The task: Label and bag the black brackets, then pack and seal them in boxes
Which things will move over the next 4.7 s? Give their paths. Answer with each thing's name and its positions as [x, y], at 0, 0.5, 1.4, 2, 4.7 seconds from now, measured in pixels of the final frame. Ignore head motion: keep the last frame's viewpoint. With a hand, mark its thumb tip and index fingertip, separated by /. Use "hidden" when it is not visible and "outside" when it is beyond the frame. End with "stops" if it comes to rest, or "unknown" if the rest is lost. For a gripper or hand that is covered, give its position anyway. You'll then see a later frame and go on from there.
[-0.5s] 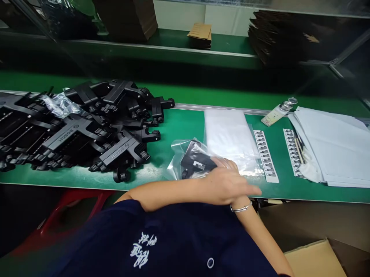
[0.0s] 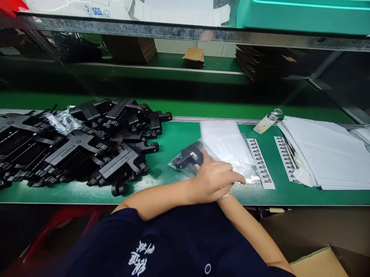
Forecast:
black plastic bracket: [192, 191] [182, 202] outside outside hidden
clear plastic bag: [190, 159] [196, 205] outside outside hidden
black plastic bracket: [119, 166] [119, 166] hidden hidden [195, 174]
left hand: [236, 196]/[247, 198] [192, 202]/[204, 190] outside [322, 265]/[317, 252] [195, 173]/[189, 153]

